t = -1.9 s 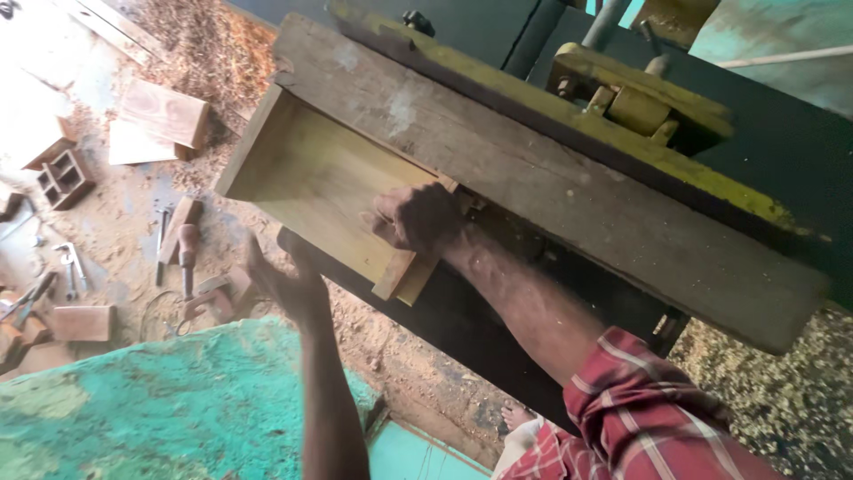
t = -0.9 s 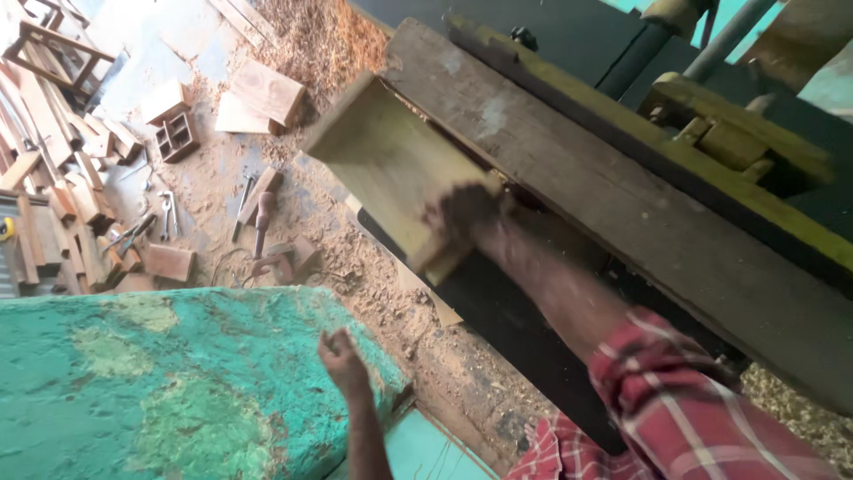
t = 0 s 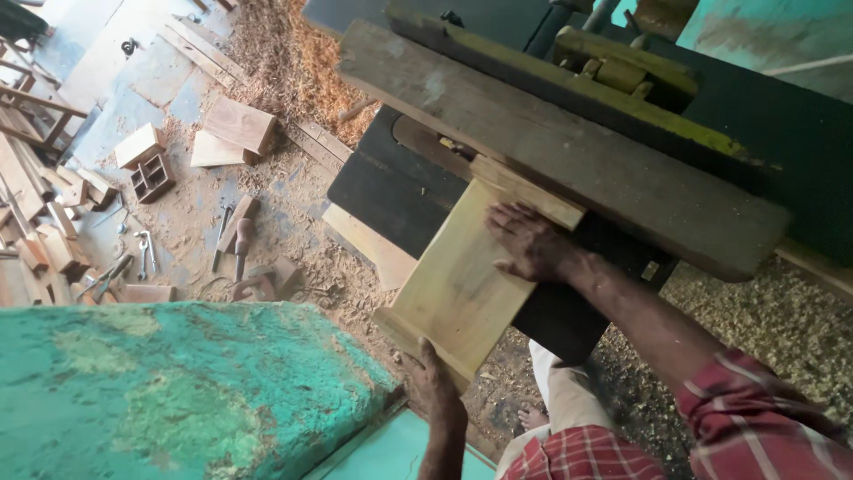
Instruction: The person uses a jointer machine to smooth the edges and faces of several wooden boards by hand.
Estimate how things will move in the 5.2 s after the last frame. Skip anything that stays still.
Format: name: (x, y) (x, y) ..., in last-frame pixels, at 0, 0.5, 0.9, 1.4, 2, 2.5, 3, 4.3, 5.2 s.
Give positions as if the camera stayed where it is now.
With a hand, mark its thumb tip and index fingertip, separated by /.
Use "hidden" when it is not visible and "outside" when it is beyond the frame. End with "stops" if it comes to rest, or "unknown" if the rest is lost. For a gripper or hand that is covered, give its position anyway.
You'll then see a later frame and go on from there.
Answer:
pale wooden board with light end pieces: (473, 273) (459, 244) (451, 230) (426, 221) (395, 212) (379, 207) (364, 200) (300, 173) (180, 219)
left hand: (422, 342)/(405, 345) (397, 333)/(388, 334) (386, 327)/(385, 320) (364, 313)/(367, 306) (343, 293)/(343, 287) (333, 285)/(339, 283) (325, 279)/(324, 284) (306, 281)/(327, 273) (241, 264)/(265, 256)
right hand: (497, 264)/(490, 218) (472, 258)/(468, 212) (461, 254)/(457, 207) (439, 243)/(435, 198) (417, 228)/(412, 183) (411, 220)/(406, 176) (403, 214)/(398, 170) (384, 222)/(372, 176) (270, 201)/(271, 203)

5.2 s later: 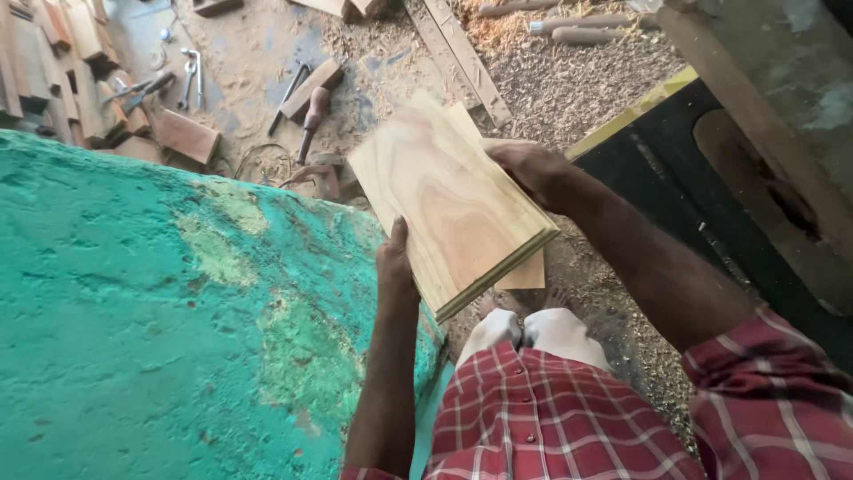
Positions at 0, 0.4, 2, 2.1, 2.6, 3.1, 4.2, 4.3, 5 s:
pale wooden board with light end pieces: (450, 203) (420, 216) hidden hidden (358, 4) stops
wooden board with dark end pieces: hidden (479, 175) (490, 200) (483, 202) (484, 173) (726, 357) outside outside (828, 324)
left hand: (395, 221)/(414, 214) (385, 229)/(398, 225) (472, 200)/(467, 213) (464, 209)/(456, 222) (427, 251)/(416, 237) (717, 421)/(762, 405) (726, 242)/(702, 234) (725, 237)/(700, 230) (707, 222)/(687, 217)
right hand: (487, 172)/(471, 167) (542, 169)/(540, 159) (578, 222)/(590, 207) (577, 217)/(590, 201) (584, 174)/(570, 159) (795, 448)/(786, 417) outside (852, 429)/outside outside

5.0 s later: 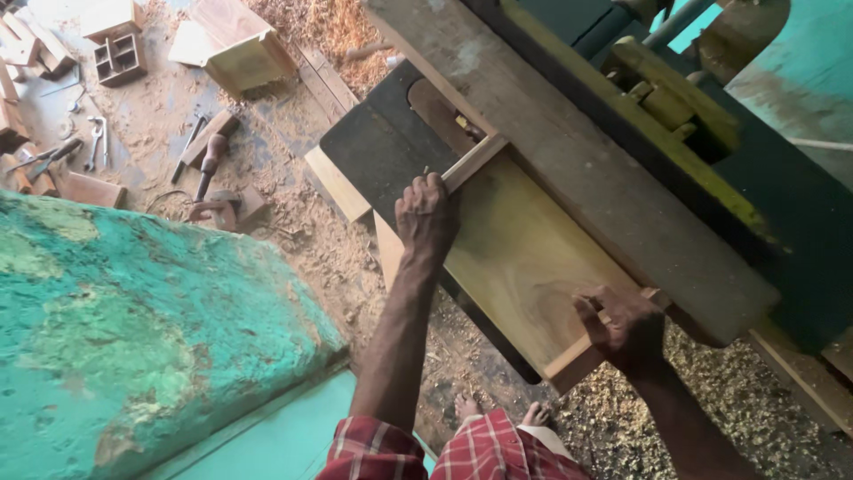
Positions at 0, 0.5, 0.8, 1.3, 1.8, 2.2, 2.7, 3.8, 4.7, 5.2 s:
wooden board with dark end pieces: (530, 260) (522, 252) (515, 245) (497, 234) (480, 216) (467, 202) (453, 180) (433, 155) (417, 133) (408, 125)
left hand: (453, 193)/(436, 190) (451, 183)/(431, 179) (441, 175)/(422, 173) (425, 168)/(409, 162) (415, 153)/(395, 147) (407, 140)/(385, 134) (398, 122)/(375, 115) (368, 98)/(346, 91) (354, 79)/(331, 71) (345, 72)/(323, 64)
right hand: (579, 301)/(586, 301) (568, 285)/(572, 283) (557, 278)/(564, 277) (532, 264)/(542, 265) (517, 244)/(527, 246) (503, 229)/(513, 232) (492, 207)/(503, 211) (458, 177)/(473, 186) (438, 153)/(453, 160) (431, 139)/(441, 147)

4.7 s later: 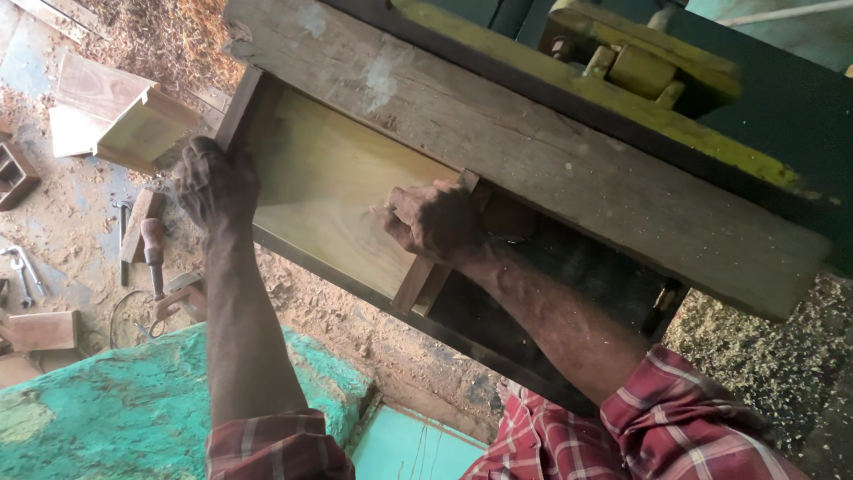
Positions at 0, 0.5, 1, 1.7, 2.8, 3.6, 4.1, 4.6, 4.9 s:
wooden board with dark end pieces: (344, 187) (329, 183) (318, 177) (288, 179) (271, 176) (480, 342) (513, 340) (463, 310) (441, 303)
left hand: (244, 147)/(211, 150) (229, 143)/(198, 145) (220, 143)/(173, 130) (323, 374)/(294, 378) (293, 365)/(272, 367) (338, 382)/(349, 354) (441, 438)/(425, 400) (387, 408)/(391, 376) (366, 403)/(371, 372)
right hand: (378, 215)/(399, 213) (363, 205)/(379, 206) (347, 196)/(368, 201) (329, 185)/(353, 188) (308, 180)/(335, 181) (521, 323)/(524, 292) (550, 314)/(534, 269) (501, 293)/(483, 244) (483, 292)/(467, 236)

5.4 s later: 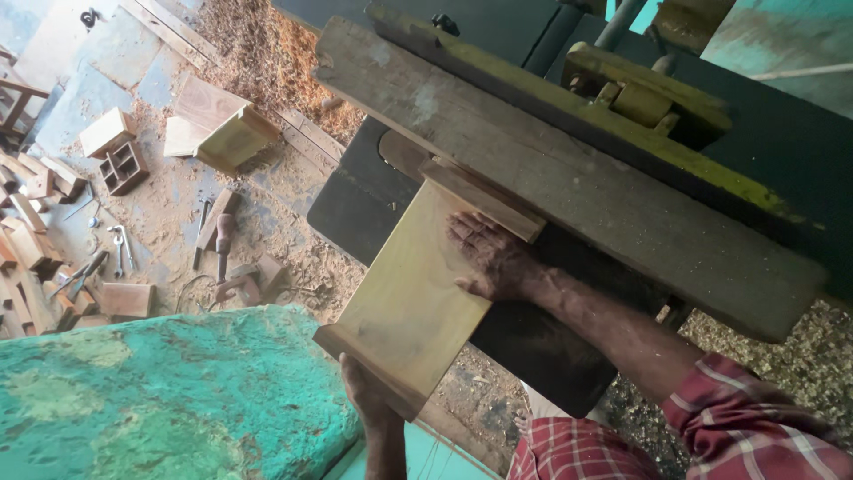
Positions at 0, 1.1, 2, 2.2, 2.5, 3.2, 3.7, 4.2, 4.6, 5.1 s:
wooden board with dark end pieces: (424, 287) (394, 264) (362, 244) (358, 241) (358, 238) (355, 231) (388, 263) (538, 300) (564, 299) (534, 284)
left hand: (343, 360)/(359, 336) (309, 333)/(327, 312) (278, 314)/(297, 294) (276, 310)/(295, 291) (273, 305)/(292, 286) (270, 299)/(291, 281) (334, 364)/(346, 338) (483, 343)/(456, 319) (449, 244)/(432, 244) (439, 235)/(417, 242)
right hand: (459, 284)/(452, 231) (426, 259)/(420, 205) (393, 241)/(388, 189) (391, 238)/(385, 187) (389, 235)/(382, 185) (384, 229)/(377, 179) (385, 313)/(375, 287) (624, 414)/(615, 381) (641, 408)/(650, 366) (601, 321)/(631, 334)

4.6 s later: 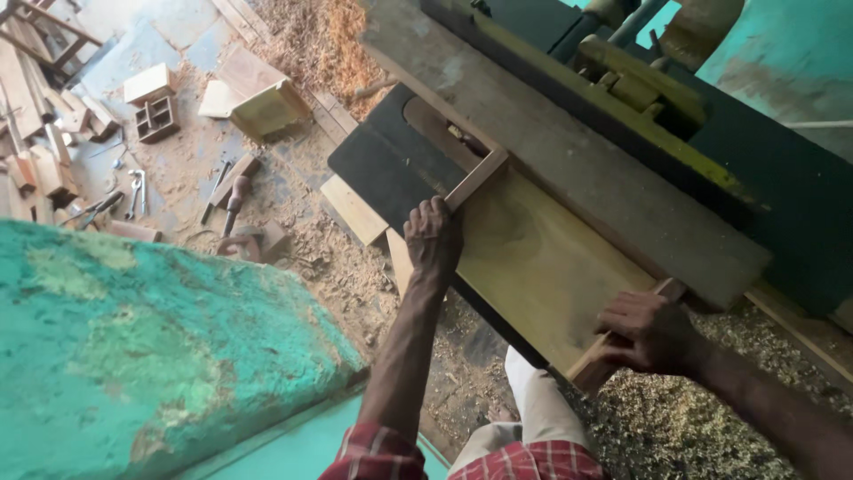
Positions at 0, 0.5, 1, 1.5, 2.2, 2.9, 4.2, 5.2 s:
wooden board with dark end pieces: (544, 267) (521, 250) (508, 241) (494, 231) (481, 214) (466, 201) (430, 163) (418, 149)
left hand: (454, 207)/(439, 205) (447, 198)/(426, 201) (437, 193)/(417, 194) (428, 181)/(408, 181) (419, 168)/(398, 168) (404, 154)/(386, 156) (370, 119)/(348, 118) (358, 105)/(331, 101)
right hand: (592, 365)/(607, 335) (571, 286)/(596, 305) (555, 272)/(575, 288) (537, 256)/(556, 269) (520, 242)/(538, 253) (500, 221)/(520, 228) (456, 178)/(471, 189) (437, 158)/(448, 170)

